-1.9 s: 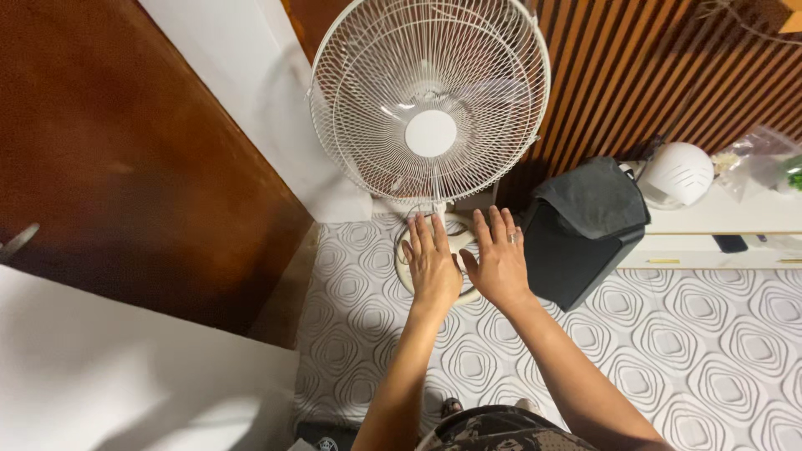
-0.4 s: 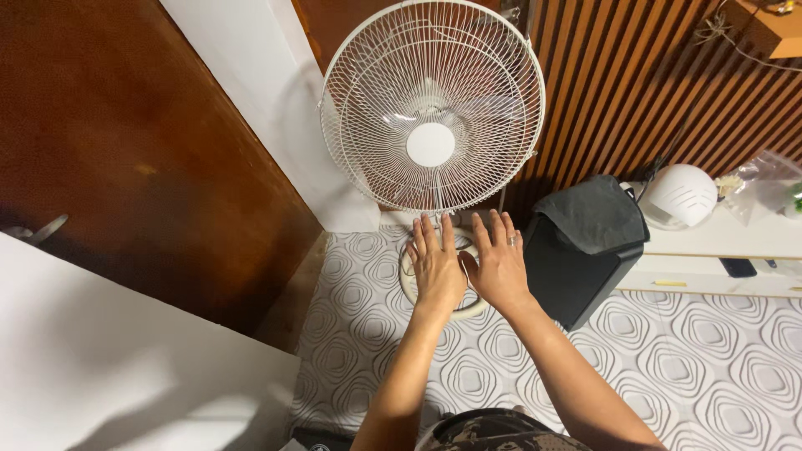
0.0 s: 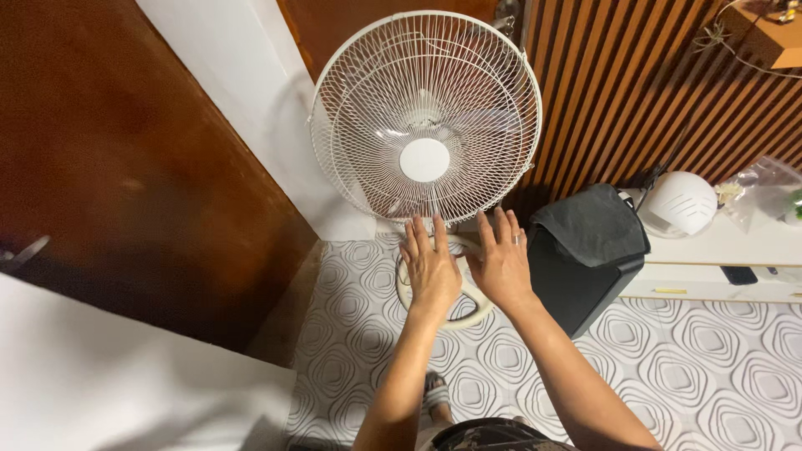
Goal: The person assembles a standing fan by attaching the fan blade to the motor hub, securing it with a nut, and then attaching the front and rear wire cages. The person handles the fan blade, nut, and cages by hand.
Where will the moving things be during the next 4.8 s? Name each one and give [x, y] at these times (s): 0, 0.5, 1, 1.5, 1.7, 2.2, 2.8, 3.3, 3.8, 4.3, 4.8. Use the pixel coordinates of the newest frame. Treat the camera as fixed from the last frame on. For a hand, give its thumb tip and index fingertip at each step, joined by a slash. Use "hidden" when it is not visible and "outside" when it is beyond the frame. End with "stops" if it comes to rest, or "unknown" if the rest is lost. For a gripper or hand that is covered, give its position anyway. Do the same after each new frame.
left hand: [453, 257]/[435, 216] [411, 192]/[387, 158] [407, 144]/[381, 115] [468, 150]/[454, 114] [471, 152]/[460, 118] [474, 153]/[461, 120] [487, 160]/[457, 123] [502, 159]/[480, 117] [523, 114]/[508, 65] [463, 117]/[458, 80] [275, 159]/[259, 165]
right hand: [468, 253]/[482, 212] [486, 180]/[511, 145] [538, 194]/[560, 194] [512, 258]/[491, 261] [487, 223]/[468, 216] [494, 229]/[476, 223] [571, 202]/[560, 204] [602, 135]/[595, 145] [575, 70]/[577, 91] [501, 74]/[505, 42] [298, 157]/[287, 134]

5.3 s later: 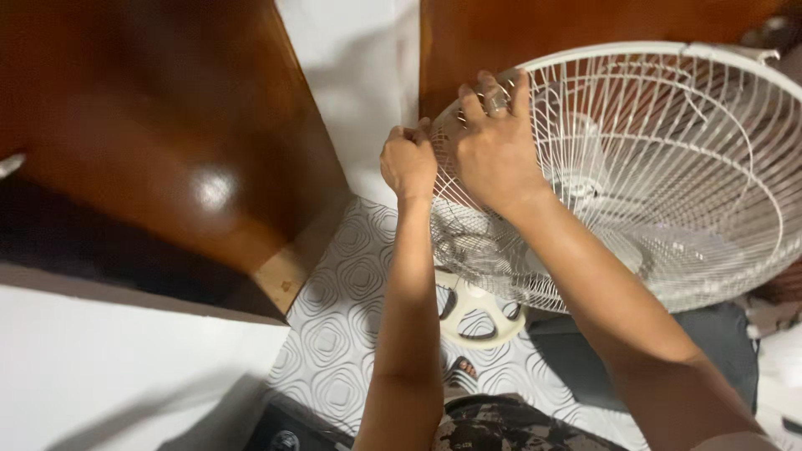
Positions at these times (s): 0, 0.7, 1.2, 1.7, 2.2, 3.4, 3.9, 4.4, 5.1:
white wire front fan cage with round center cap: [614, 200] [614, 200] [614, 200] [614, 200] [614, 200] [614, 200] [633, 199] [636, 200] [611, 196]
left hand: [424, 118]/[417, 138] [451, 213]/[460, 220] [456, 217]/[461, 224] [563, 201]/[552, 178] [628, 260]/[658, 243] [636, 193]/[590, 143] [604, 161]/[533, 125] [590, 146]/[533, 131] [675, 214]/[681, 191]
right hand: [457, 142]/[456, 117] [457, 218]/[450, 185] [472, 226]/[464, 193] [587, 261]/[625, 252] [583, 311]/[570, 307] [686, 277]/[693, 279] [717, 273]/[705, 272] [718, 278]/[705, 277] [613, 301]/[602, 290]

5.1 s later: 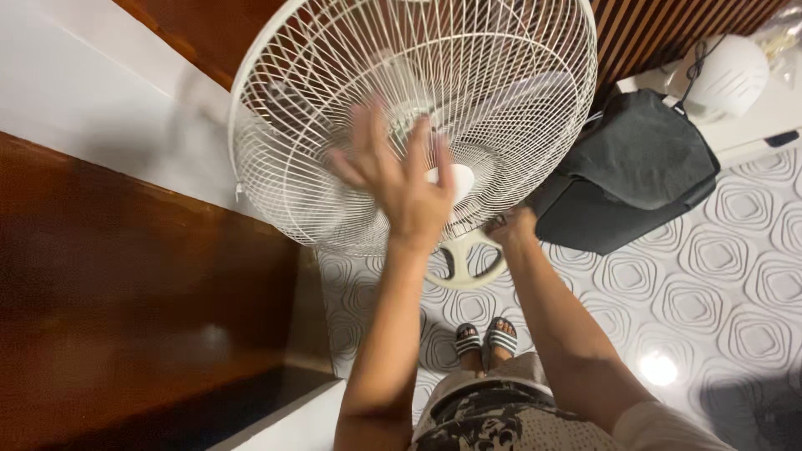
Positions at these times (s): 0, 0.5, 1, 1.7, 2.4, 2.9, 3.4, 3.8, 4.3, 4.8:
white wire front fan cage with round center cap: [420, 132] [417, 135] [413, 135] [442, 137] [514, 184] [697, 270] outside [751, 252] [766, 162] [701, 129]
left hand: [438, 139]/[419, 119] [466, 150]/[456, 126] [466, 142]/[453, 115] [470, 110]/[412, 55] [507, 136]/[406, 68] [766, 302]/[681, 288] outside outside/[801, 334] [689, 249]/[693, 249] [626, 229]/[625, 229]
right hand: [520, 196]/[507, 192] [473, 220]/[461, 214] [472, 217]/[460, 214] [502, 204]/[474, 195] [537, 220]/[514, 223] [690, 255]/[654, 254] outside outside [761, 282]/[746, 265] [677, 251]/[683, 230]

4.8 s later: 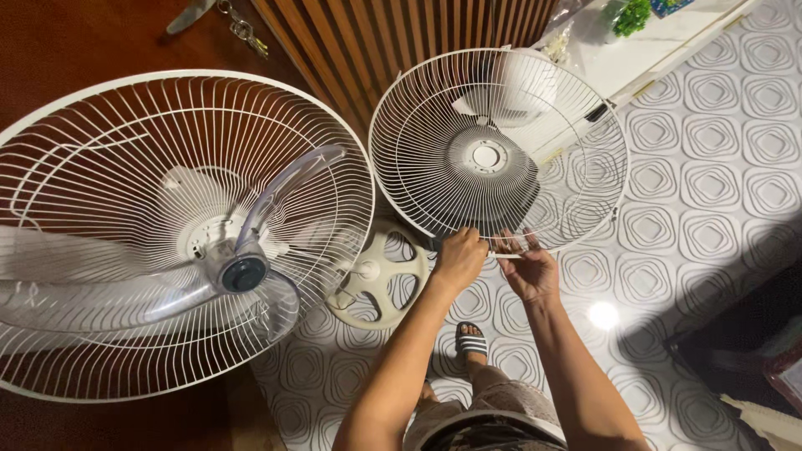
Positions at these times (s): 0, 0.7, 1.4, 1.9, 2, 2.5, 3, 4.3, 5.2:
white wire front fan cage with round center cap: [497, 150] [489, 148] [481, 152] [474, 182] stops
clear plastic fan blade: [234, 267] [234, 267] [234, 267] [234, 267] [240, 291] [259, 277] stops
black round blade nut: [244, 273] [244, 273] [244, 273] [244, 273] [244, 273] [269, 290] [268, 290] [266, 292] [261, 294]
left hand: [479, 252]/[479, 252] [461, 255]/[463, 254] [443, 258]/[443, 241] [268, 310]/[256, 315] [243, 313]/[228, 315] [243, 287]/[245, 283] [240, 291]/[244, 288] [240, 289]/[244, 287] [236, 291]/[235, 281]
right hand: [527, 255]/[525, 232] [506, 259]/[510, 232] [469, 267]/[455, 282] [298, 257]/[292, 294] [286, 258]/[281, 295] [276, 271]/[291, 296] [273, 281]/[294, 299] [286, 275]/[302, 285] [282, 285]/[295, 291]

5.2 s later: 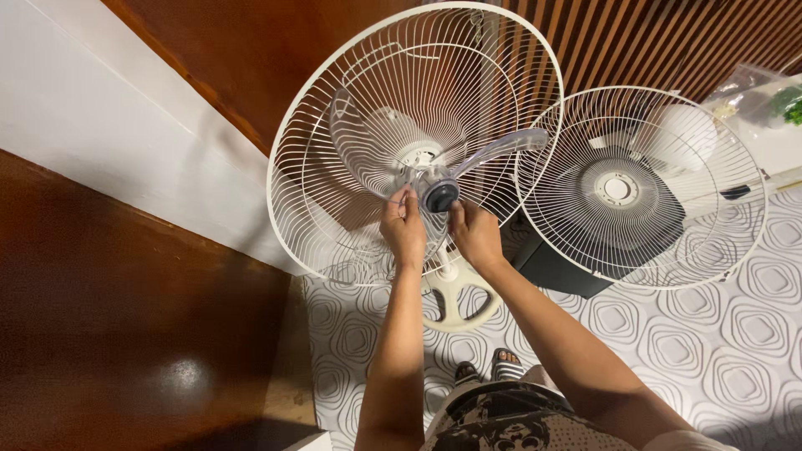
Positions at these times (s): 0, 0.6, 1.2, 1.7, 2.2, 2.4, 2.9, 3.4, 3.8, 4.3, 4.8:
clear plastic fan blade: [431, 188] [429, 189] [429, 192] [431, 191] [437, 191] [438, 192] [448, 198] [524, 211] [615, 228] [634, 209] [607, 197]
black round blade nut: [441, 198] [440, 199] [440, 202] [444, 203] [474, 207] [469, 209] [473, 217] [557, 244] [645, 259] [647, 221] [648, 191]
left hand: [411, 193]/[409, 188] [410, 194]/[408, 186] [410, 195]/[408, 188] [424, 197]/[409, 184] [446, 201]/[410, 181] [447, 200]/[412, 181] [452, 206]/[425, 185] [532, 224]/[507, 206] [620, 226]/[598, 223] [622, 211]/[597, 219] [569, 211]/[563, 215]
right hand: [453, 200]/[456, 212] [441, 207]/[456, 202] [447, 197]/[452, 211] [453, 200]/[460, 195] [481, 184]/[476, 197] [463, 193]/[461, 191] [459, 206]/[459, 199] [539, 230]/[535, 228] [656, 246]/[644, 241] [649, 220]/[649, 215] [607, 200]/[620, 188]

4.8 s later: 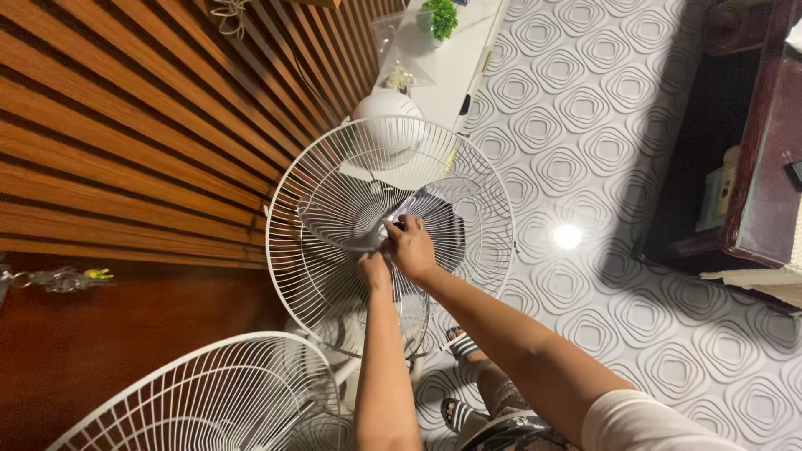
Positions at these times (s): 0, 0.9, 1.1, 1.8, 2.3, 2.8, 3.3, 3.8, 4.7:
clear plastic fan blade: [386, 233] [385, 239] [383, 239] [389, 321] stops
black round blade nut: [400, 225] [396, 235] [393, 238] [405, 302] stops
left hand: [381, 246]/[382, 250] [381, 258]/[383, 257] [378, 265]/[371, 260] [282, 438]/[254, 427] outside outside outside outside outside
right hand: [387, 241]/[386, 220] [384, 257]/[381, 229] [380, 266]/[381, 236] [291, 394]/[294, 378] [216, 412]/[243, 419] outside outside/[244, 446] outside/[232, 432] outside

